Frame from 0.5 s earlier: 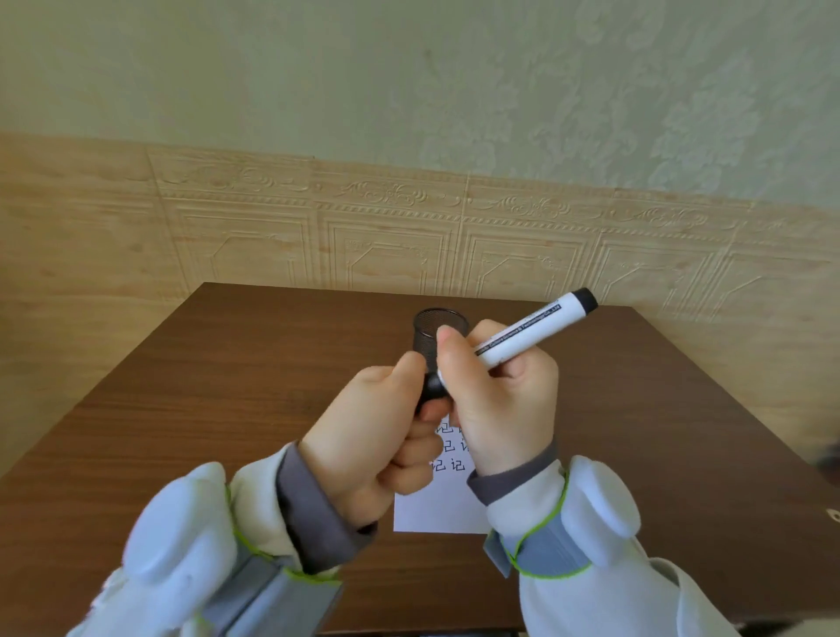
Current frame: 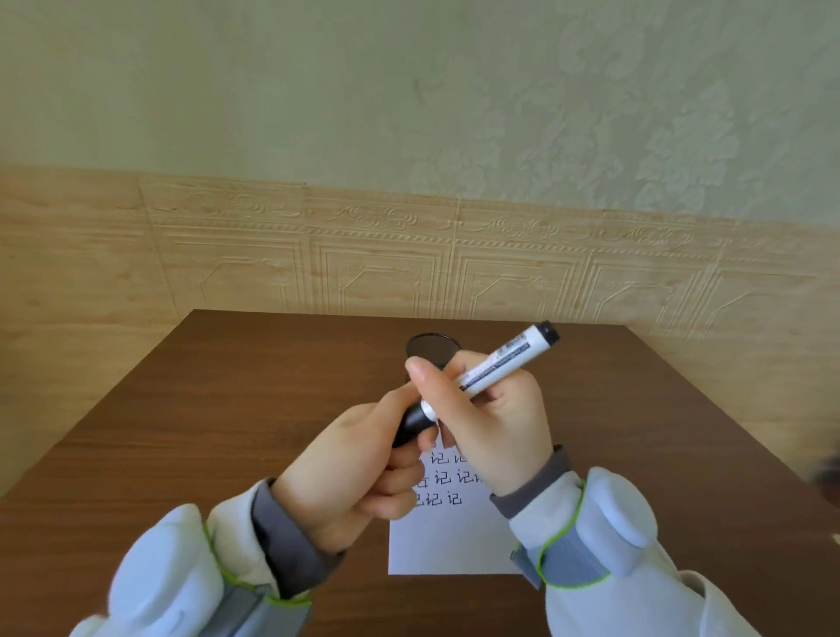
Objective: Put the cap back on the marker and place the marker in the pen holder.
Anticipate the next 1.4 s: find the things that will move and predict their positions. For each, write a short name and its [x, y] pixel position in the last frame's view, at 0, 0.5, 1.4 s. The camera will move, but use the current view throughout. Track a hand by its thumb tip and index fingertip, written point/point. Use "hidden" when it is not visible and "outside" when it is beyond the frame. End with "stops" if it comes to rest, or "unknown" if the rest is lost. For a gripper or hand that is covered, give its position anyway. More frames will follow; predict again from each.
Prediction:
white marker with black cap: [476, 378] [394, 332] [430, 343]
left hand: [423, 378]/[427, 447] [386, 298]/[374, 312] [446, 316]/[429, 331]
right hand: [407, 365]/[439, 417] [469, 351]/[437, 387] [470, 367]/[447, 403]

